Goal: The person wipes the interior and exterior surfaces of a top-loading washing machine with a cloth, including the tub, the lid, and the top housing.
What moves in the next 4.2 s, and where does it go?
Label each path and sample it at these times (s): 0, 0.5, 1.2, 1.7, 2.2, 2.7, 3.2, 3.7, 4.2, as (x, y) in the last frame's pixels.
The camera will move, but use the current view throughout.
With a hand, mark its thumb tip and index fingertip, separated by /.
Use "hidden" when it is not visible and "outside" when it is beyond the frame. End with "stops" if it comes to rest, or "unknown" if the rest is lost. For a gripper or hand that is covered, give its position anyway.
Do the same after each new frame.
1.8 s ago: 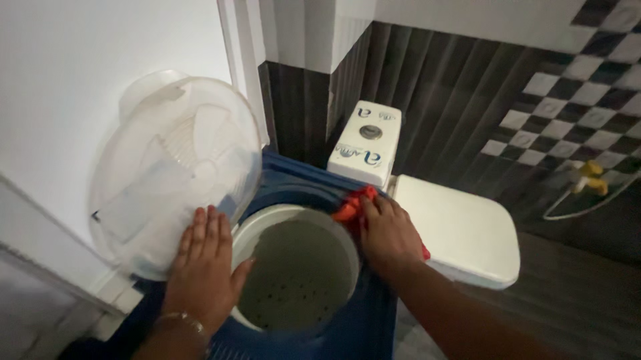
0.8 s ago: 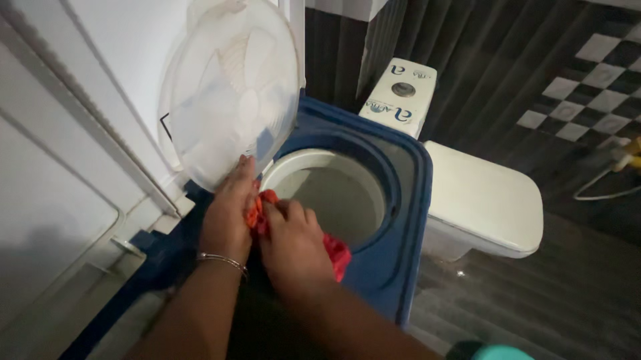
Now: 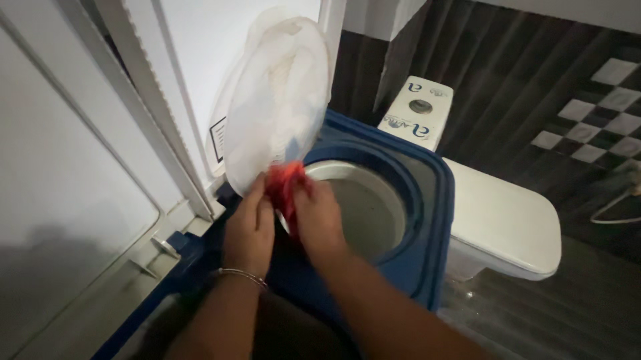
red-orange cloth: (287, 190) (254, 164) (285, 196) (309, 256) (328, 269) (319, 272) (404, 220) (396, 165) (395, 157)
left hand: (265, 200)/(262, 177) (279, 207)/(258, 176) (271, 226)/(272, 203) (280, 198)/(288, 188) (300, 194)/(294, 175) (307, 200)/(289, 170) (296, 195)/(285, 169) (295, 198)/(288, 169) (302, 192)/(296, 156)
right hand: (296, 189)/(294, 197) (257, 151)/(272, 135) (286, 185)/(288, 172) (299, 221)/(283, 226) (320, 255)/(316, 259) (310, 258)/(312, 256) (374, 242)/(379, 218) (394, 191)/(391, 157) (384, 181)/(394, 139)

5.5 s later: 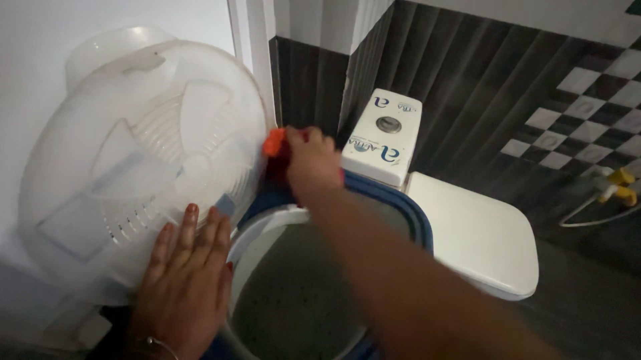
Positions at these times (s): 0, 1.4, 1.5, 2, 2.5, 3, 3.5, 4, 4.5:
red-orange cloth: (285, 155) (298, 155) (302, 155) (312, 161) (315, 163) (327, 167) (345, 181) (355, 190) (367, 194)
left hand: (228, 263)/(224, 213) (284, 200)/(288, 162) (280, 200)/(286, 164) (272, 196)/(281, 186) (276, 203)/(284, 193) (270, 203)/(301, 189) (270, 201)/(301, 186) (279, 203)/(308, 192) (289, 219)/(310, 185)
right hand: (292, 178)/(285, 132) (311, 192)/(298, 145) (311, 188)/(297, 141) (322, 188)/(315, 145) (325, 192)/(318, 150) (330, 199)/(330, 156) (338, 220)/(343, 168) (353, 232)/(365, 172) (374, 222)/(378, 181)

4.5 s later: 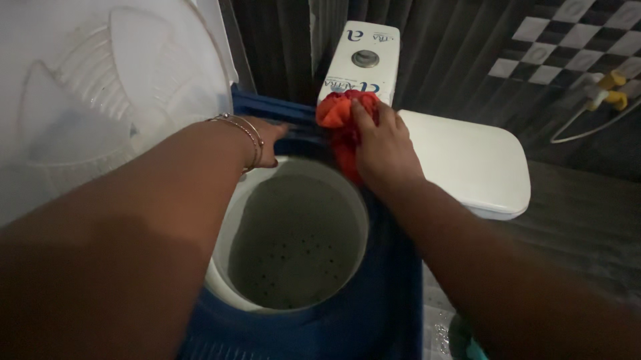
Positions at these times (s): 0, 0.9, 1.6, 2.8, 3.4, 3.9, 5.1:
red-orange cloth: (346, 122) (350, 132) (356, 134) (370, 153) (367, 154) (368, 147) (322, 134)
left hand: (270, 165)/(287, 127) (256, 190)/(257, 142) (369, 229)/(354, 174) (410, 206)/(346, 176) (425, 217)/(340, 174) (425, 221)/(342, 169) (422, 217)/(356, 177)
right hand: (356, 150)/(355, 106) (359, 156)/(358, 120) (365, 162)/(363, 123) (384, 173)/(373, 137) (379, 180)/(371, 140) (369, 182)/(362, 152) (327, 167)/(310, 115)

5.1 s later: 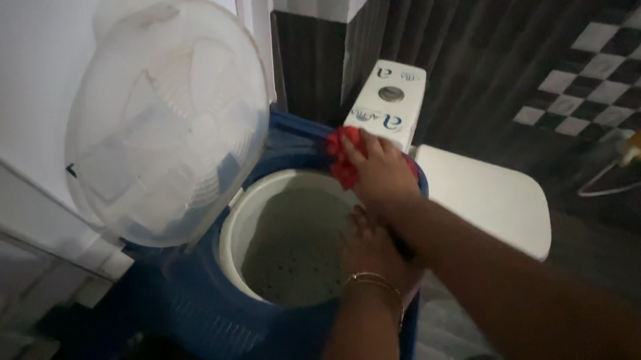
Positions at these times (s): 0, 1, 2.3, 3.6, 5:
red-orange cloth: (350, 155) (340, 140) (295, 118) (281, 144) (239, 200)
left hand: (438, 246)/(377, 199) (300, 186)/(289, 144) (292, 111)/(275, 71) (273, 172)/(274, 157) (219, 245)/(196, 194)
right hand: (350, 186)/(341, 137) (338, 168)/(330, 123) (287, 108)/(303, 93) (319, 159)/(306, 147) (230, 176)/(251, 153)

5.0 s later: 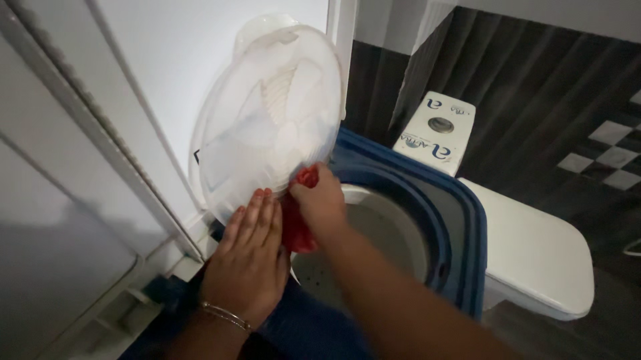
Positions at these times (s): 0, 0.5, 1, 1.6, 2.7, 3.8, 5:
red-orange cloth: (297, 212) (296, 237) hidden hidden hidden (431, 300) (424, 263)
left hand: (288, 252)/(274, 203) (279, 254)/(278, 195) (275, 253)/(276, 196) (271, 243)/(288, 205) (287, 228)/(288, 213) (343, 273)/(314, 253) (386, 291)/(359, 265)
right hand: (294, 189)/(313, 170) (285, 208)/(278, 202) (275, 223)/(275, 217) (284, 246)/(282, 241) (295, 267)/(298, 257) (356, 283)/(365, 265) (406, 282)/(413, 254)

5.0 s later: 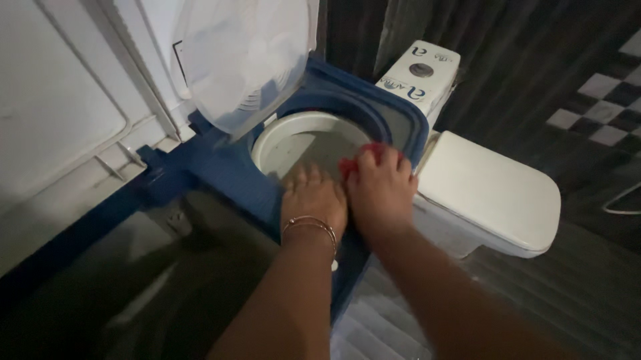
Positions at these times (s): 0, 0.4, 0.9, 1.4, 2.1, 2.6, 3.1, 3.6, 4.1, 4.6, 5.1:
red-orange cloth: (371, 158) (378, 158) (378, 147) (376, 135) (389, 134) (390, 125) (390, 124) (389, 123) (384, 112) (385, 111) (350, 186)
left hand: (337, 182)/(321, 167) (342, 182)/(323, 170) (344, 183)/(328, 167) (359, 177)/(339, 169) (368, 167)/(353, 162) (406, 174)/(373, 145) (401, 176)/(372, 148) (400, 176)/(372, 147) (404, 174)/(375, 146) (393, 175)/(374, 149) (280, 156)/(263, 139)
right hand: (353, 173)/(363, 151) (364, 178)/(369, 153) (370, 159)/(376, 141) (372, 143)/(376, 136) (385, 145)/(391, 130) (391, 135)/(393, 121) (395, 131)/(391, 115) (393, 137)/(394, 121) (390, 118)/(393, 107) (391, 120)/(395, 112) (300, 188)/(298, 187)

